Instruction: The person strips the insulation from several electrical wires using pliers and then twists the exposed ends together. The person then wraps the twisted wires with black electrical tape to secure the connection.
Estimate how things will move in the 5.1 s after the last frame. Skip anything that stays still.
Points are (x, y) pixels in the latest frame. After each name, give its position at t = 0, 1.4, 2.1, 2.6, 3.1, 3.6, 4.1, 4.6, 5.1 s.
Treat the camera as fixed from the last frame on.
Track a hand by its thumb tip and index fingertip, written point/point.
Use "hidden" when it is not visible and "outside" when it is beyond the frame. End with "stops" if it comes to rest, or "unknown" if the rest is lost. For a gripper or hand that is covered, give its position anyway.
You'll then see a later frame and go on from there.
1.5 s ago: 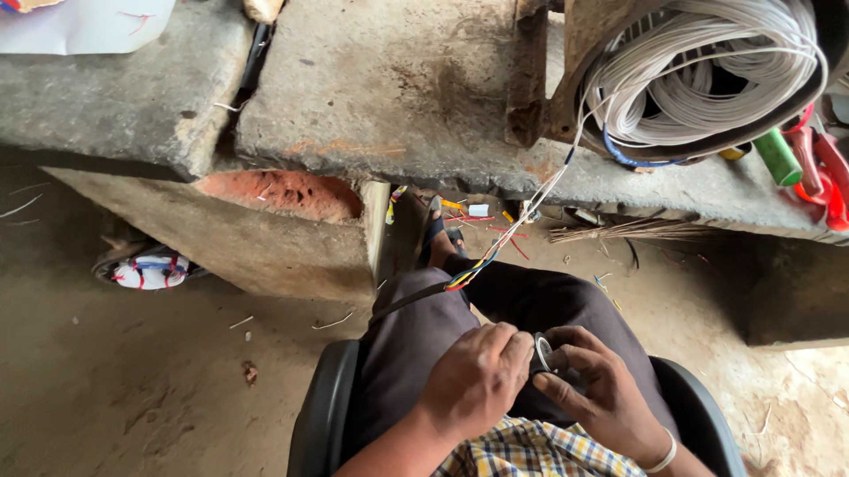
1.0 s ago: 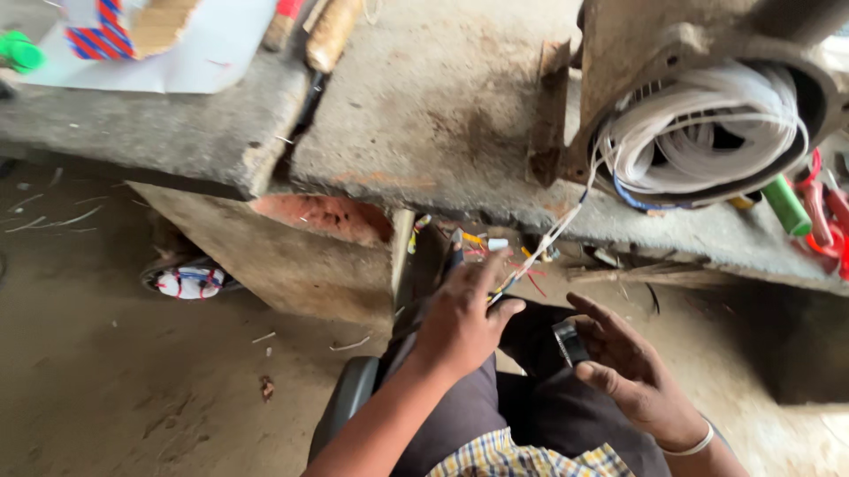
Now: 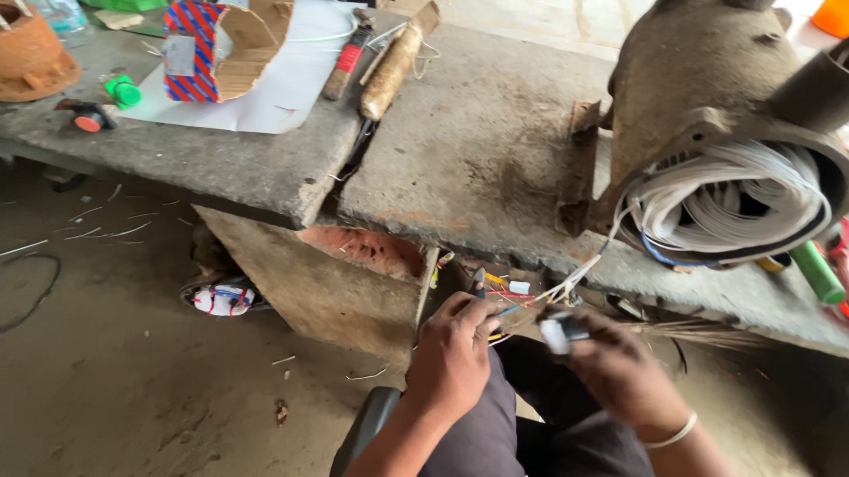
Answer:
black electrical tape roll: (564, 331) (521, 320) (525, 287) (542, 326) (546, 337) (545, 311) (534, 293) (551, 320) (554, 315)
black cable with colored wires spliced to white leads: (520, 315) (519, 280) (537, 289) (543, 293) (543, 300) (547, 292) (550, 291) (548, 289) (555, 287)
left hand: (492, 322)/(501, 303) (487, 312)/(514, 283) (519, 312)/(512, 307) (524, 309)/(520, 305) (523, 322)/(519, 318) (531, 308)/(526, 306) (524, 317)/(524, 307) (525, 313)/(528, 304) (533, 308)/(533, 302)
right hand: (582, 342)/(552, 305) (527, 333)/(509, 296) (560, 331)/(530, 274) (554, 353)/(535, 314) (550, 314)/(530, 282) (550, 337)/(535, 304) (542, 294)/(537, 273) (551, 304)/(538, 280) (555, 327)/(544, 300)

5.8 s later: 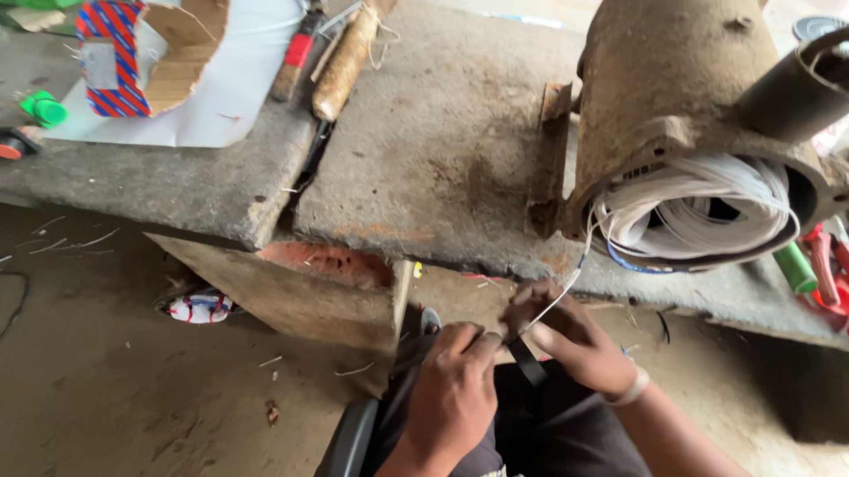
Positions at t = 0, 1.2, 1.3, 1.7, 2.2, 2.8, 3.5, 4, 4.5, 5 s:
black electrical tape roll: (527, 360) (507, 346) (508, 326) (530, 346) (528, 339) (525, 349) (524, 341) (529, 333) (535, 337) (532, 340)
left hand: (497, 356)/(497, 346) (484, 347)/(487, 339) (492, 349)/(495, 340) (501, 354)/(503, 339) (508, 360)/(504, 354) (497, 354)/(495, 345) (501, 339)/(495, 338) (512, 345)/(503, 341) (501, 336)/(492, 329) (507, 341)/(498, 343)
right hand: (524, 335)/(518, 307) (537, 354)/(512, 310) (526, 351)/(512, 304) (521, 374)/(516, 338) (514, 325)/(504, 296) (526, 385)/(508, 337) (521, 372)/(502, 330) (510, 315)/(501, 294) (540, 362)/(510, 316) (522, 364)/(514, 332)

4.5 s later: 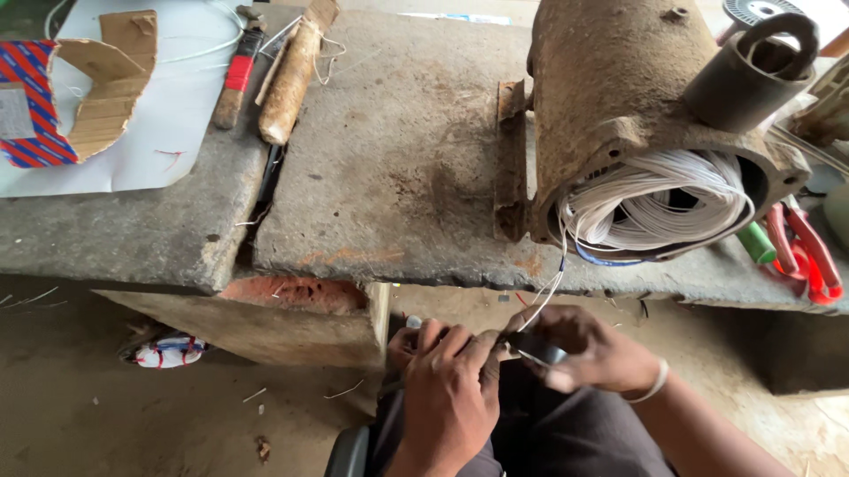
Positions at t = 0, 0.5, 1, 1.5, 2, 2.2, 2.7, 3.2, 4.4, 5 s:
black electrical tape roll: (537, 350) (533, 352) (533, 338) (540, 351) (526, 344) (528, 333) (525, 338) hidden hidden (538, 370)
black cable with colored wires spliced to white leads: (513, 337) (519, 340) (523, 349) (516, 344) (504, 336) (500, 333) (491, 334) (503, 342) (511, 347) (514, 346)
left hand: (503, 355)/(493, 347) (510, 358)/(501, 361) (518, 367)/(507, 365) (498, 365)/(492, 363) (497, 353)/(488, 342) (493, 354)/(486, 342) (480, 348)/(473, 337) (493, 354)/(486, 343) (500, 370)/(498, 359) (546, 296)/(531, 291)
right hand: (546, 376)/(509, 330) (527, 379)/(514, 344) (517, 348)/(494, 322) (538, 374)/(504, 337) (519, 367)/(505, 341) (522, 352)/(505, 330) (521, 362)/(502, 329) (509, 326)/(488, 299) (502, 337)/(481, 304) (517, 402)/(529, 353)

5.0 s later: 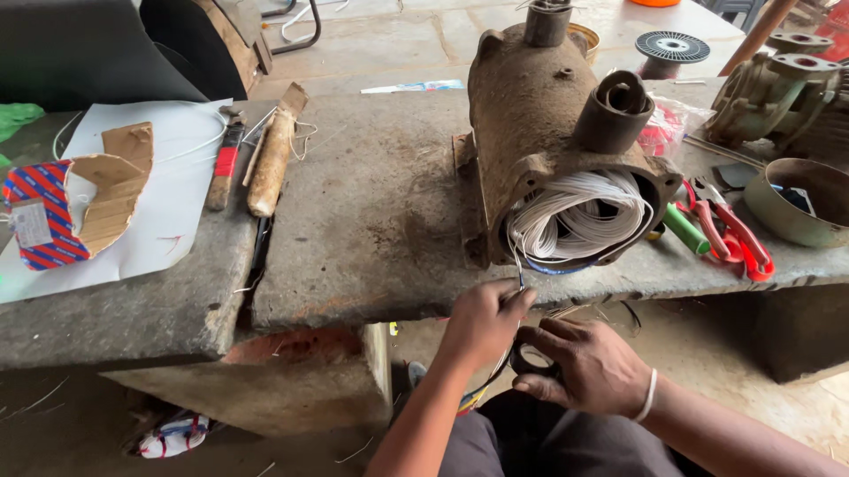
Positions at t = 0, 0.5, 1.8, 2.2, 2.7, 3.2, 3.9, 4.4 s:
black electrical tape roll: (533, 358) (539, 450) hidden (554, 418) (521, 431) (510, 427) (609, 375) (598, 376)
black cable with colored wires spliced to white leads: (511, 344) (510, 321) (496, 341) (496, 341) (499, 360) (513, 372) (529, 384) (535, 398)
left hand: (528, 291)/(516, 292) (530, 307)/(515, 289) (538, 374)/(515, 330) (488, 383)/(465, 340) (470, 404)/(468, 392) (521, 408)/(499, 385) (485, 346)/(467, 336) (540, 428)/(510, 388)
right hand: (520, 388)/(524, 346) (536, 473)/(519, 443) (521, 413)/(503, 375) (560, 451)/(532, 391) (524, 463)/(500, 408) (513, 453)/(494, 412) (656, 373)/(575, 362) (643, 371)/(564, 366)

